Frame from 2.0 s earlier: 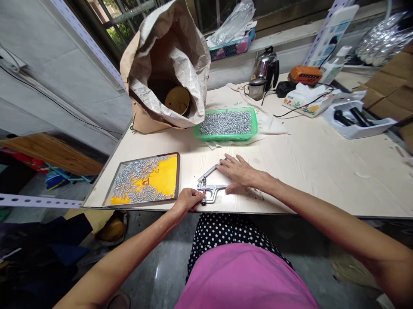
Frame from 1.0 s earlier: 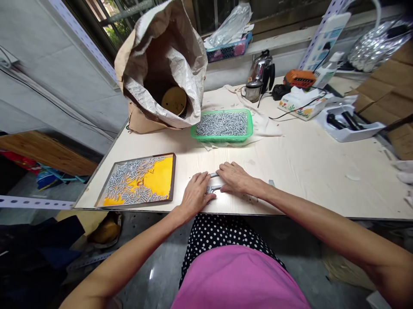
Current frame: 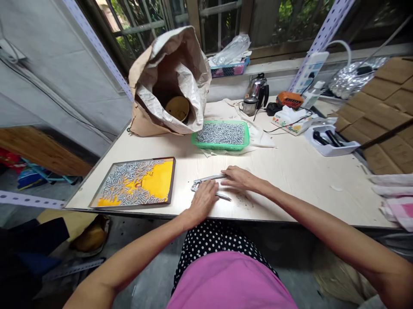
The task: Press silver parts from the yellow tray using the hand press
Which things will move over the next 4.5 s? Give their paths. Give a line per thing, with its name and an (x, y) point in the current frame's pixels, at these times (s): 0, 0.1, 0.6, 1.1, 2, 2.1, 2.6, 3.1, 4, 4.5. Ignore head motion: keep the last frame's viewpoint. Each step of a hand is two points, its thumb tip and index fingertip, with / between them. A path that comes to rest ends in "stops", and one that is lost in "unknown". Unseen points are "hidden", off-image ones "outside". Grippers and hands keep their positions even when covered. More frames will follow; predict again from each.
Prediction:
left hand: (219, 196)/(221, 185) (227, 207)/(228, 192) (233, 214)/(230, 196) (201, 190)/(203, 183) (154, 176)/(156, 177) (157, 174)/(158, 176) (163, 170)/(164, 173) (194, 191)/(193, 194) (202, 196)/(195, 198) (199, 197)/(194, 200)
right hand: (222, 186)/(222, 178) (224, 178)/(224, 175) (195, 199)/(197, 199) (198, 137)/(197, 138) (216, 185)/(213, 184) (215, 192)/(212, 190) (216, 194)/(215, 195) (218, 193)/(218, 195) (217, 194)/(216, 191) (217, 197)/(213, 170)

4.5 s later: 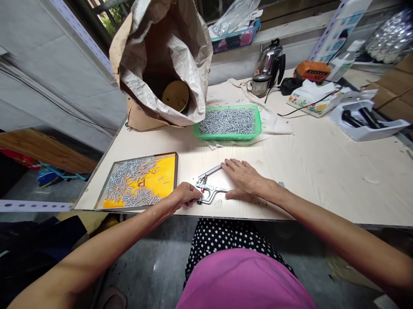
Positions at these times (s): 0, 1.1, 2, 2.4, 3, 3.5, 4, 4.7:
silver hand press pliers: (210, 187) (211, 185) (223, 182) (215, 183) (213, 191) (213, 191) (216, 187) (215, 188)
small silver pin: (201, 197) (200, 194) hidden hidden hidden (215, 129) hidden hidden
small silver pin: hidden hidden hidden hidden hidden hidden (198, 186) (208, 198)
left hand: (206, 197)/(200, 200) (201, 195)/(196, 202) (228, 185)/(224, 183) (234, 195)/(232, 180) (251, 236)/(251, 227) (163, 185)/(167, 190) (198, 186)/(197, 187) (213, 195)/(204, 203)
right hand: (225, 196)/(220, 165) (227, 192)/(228, 179) (231, 183)/(232, 182) (232, 171)/(227, 165) (208, 200)/(210, 201) (215, 130)/(215, 133) (229, 193)/(229, 190) (234, 189)/(231, 191)

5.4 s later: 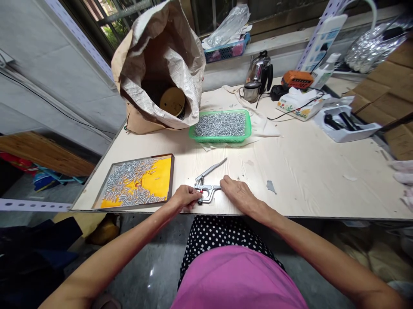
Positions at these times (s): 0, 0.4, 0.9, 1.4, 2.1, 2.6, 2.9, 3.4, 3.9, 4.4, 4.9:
silver hand press pliers: (209, 186) (209, 187) (210, 186) (210, 186) (217, 183) (217, 181) (205, 186) (202, 193) (202, 193) (205, 188) (207, 189)
small silver pin: (201, 196) (201, 196) (201, 198) (201, 198) hidden hidden hidden hidden (205, 137) hidden hidden
left hand: (205, 196)/(198, 200) (208, 196)/(197, 199) (210, 197)/(196, 201) (209, 197)/(196, 201) (221, 190)/(218, 177) (221, 185)/(219, 178) (235, 206)/(231, 187) (224, 230)/(223, 224) (156, 182)/(159, 184) (191, 191)/(193, 193) (184, 191)/(186, 193)
right hand: (226, 187)/(223, 189) (227, 187)/(223, 189) (224, 192)/(216, 168) (223, 190)/(218, 170) (227, 188)/(225, 178) (225, 185)/(223, 176) (226, 173)/(223, 170) (200, 197)/(202, 200) (207, 136)/(206, 137) (221, 193)/(219, 193) (222, 191)/(221, 194)

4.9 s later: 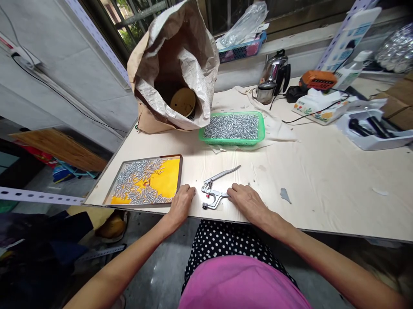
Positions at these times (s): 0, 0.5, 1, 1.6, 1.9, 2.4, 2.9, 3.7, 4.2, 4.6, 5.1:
left hand: (192, 193)/(194, 194) (211, 195)/(206, 199) (212, 197)/(206, 203) (208, 198)/(206, 202) (210, 196)/(205, 200) (210, 200)/(207, 203) (210, 200)/(207, 204) (206, 194)/(203, 198) (228, 201)/(226, 183) (230, 194)/(225, 192) (244, 222)/(244, 203)
right hand: (232, 195)/(231, 198) (233, 194)/(231, 198) (234, 195)/(230, 197) (234, 196)/(230, 197) (233, 195)/(230, 197) (233, 195)/(229, 198) (231, 200)/(227, 173) (233, 196)/(229, 183) (234, 194)/(227, 182) (229, 193)/(233, 192) (230, 178)/(224, 170)

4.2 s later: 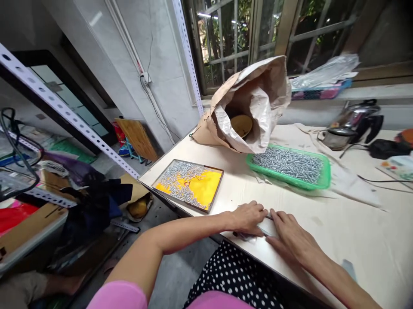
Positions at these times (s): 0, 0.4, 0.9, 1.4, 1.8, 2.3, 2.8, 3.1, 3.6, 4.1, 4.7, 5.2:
silver hand press pliers: (261, 227) (264, 221) (256, 221) (250, 222) (250, 222) (248, 221) (253, 221) (260, 220) (262, 221) (256, 221) stops
small silver pin: hidden hidden hidden hidden hidden hidden (228, 197) (243, 220) (252, 231) (240, 219) (242, 223) (240, 223)
left hand: (266, 236)/(267, 216) (269, 229)/(264, 225) (283, 270)/(289, 247) (237, 251)/(245, 246) (218, 213)/(222, 210) (201, 180)/(203, 184) (229, 193)/(227, 195) (246, 220)/(243, 220) (254, 231)/(251, 234) (244, 218)/(236, 221) (248, 224)/(237, 224) (249, 225)/(236, 224)
right hand: (272, 232)/(268, 215) (269, 228)/(273, 229) (278, 212)/(271, 200) (241, 226)/(239, 229) (268, 169)/(268, 170) (267, 221)/(262, 217) (269, 238)/(266, 231) (261, 230)/(256, 214) (254, 233)/(248, 223) (271, 234)/(267, 223) (275, 238)/(274, 240) (274, 239)/(274, 240)

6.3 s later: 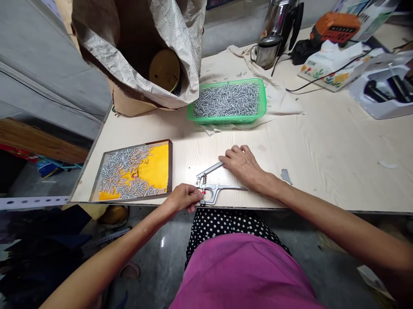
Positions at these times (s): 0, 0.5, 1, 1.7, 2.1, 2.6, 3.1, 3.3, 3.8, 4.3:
silver hand press pliers: (212, 185) (213, 187) (214, 186) (214, 187) (214, 187) (220, 187) (227, 178) (227, 176) (228, 177) (212, 180)
left hand: (206, 196)/(200, 202) (206, 197)/(202, 203) (207, 198)/(200, 202) (207, 197)/(201, 202) (202, 193)/(200, 202) (221, 199)/(223, 178) (228, 184)/(228, 175) (228, 179)/(226, 174) (227, 181)/(226, 175) (191, 188)/(194, 190)
right hand: (226, 160)/(224, 163) (229, 161)/(227, 166) (224, 196)/(219, 165) (228, 190)/(220, 170) (228, 189)/(221, 170) (228, 190)/(219, 170) (237, 184)/(237, 174) (235, 178)/(237, 174) (235, 180)/(235, 174) (227, 187)/(222, 179)

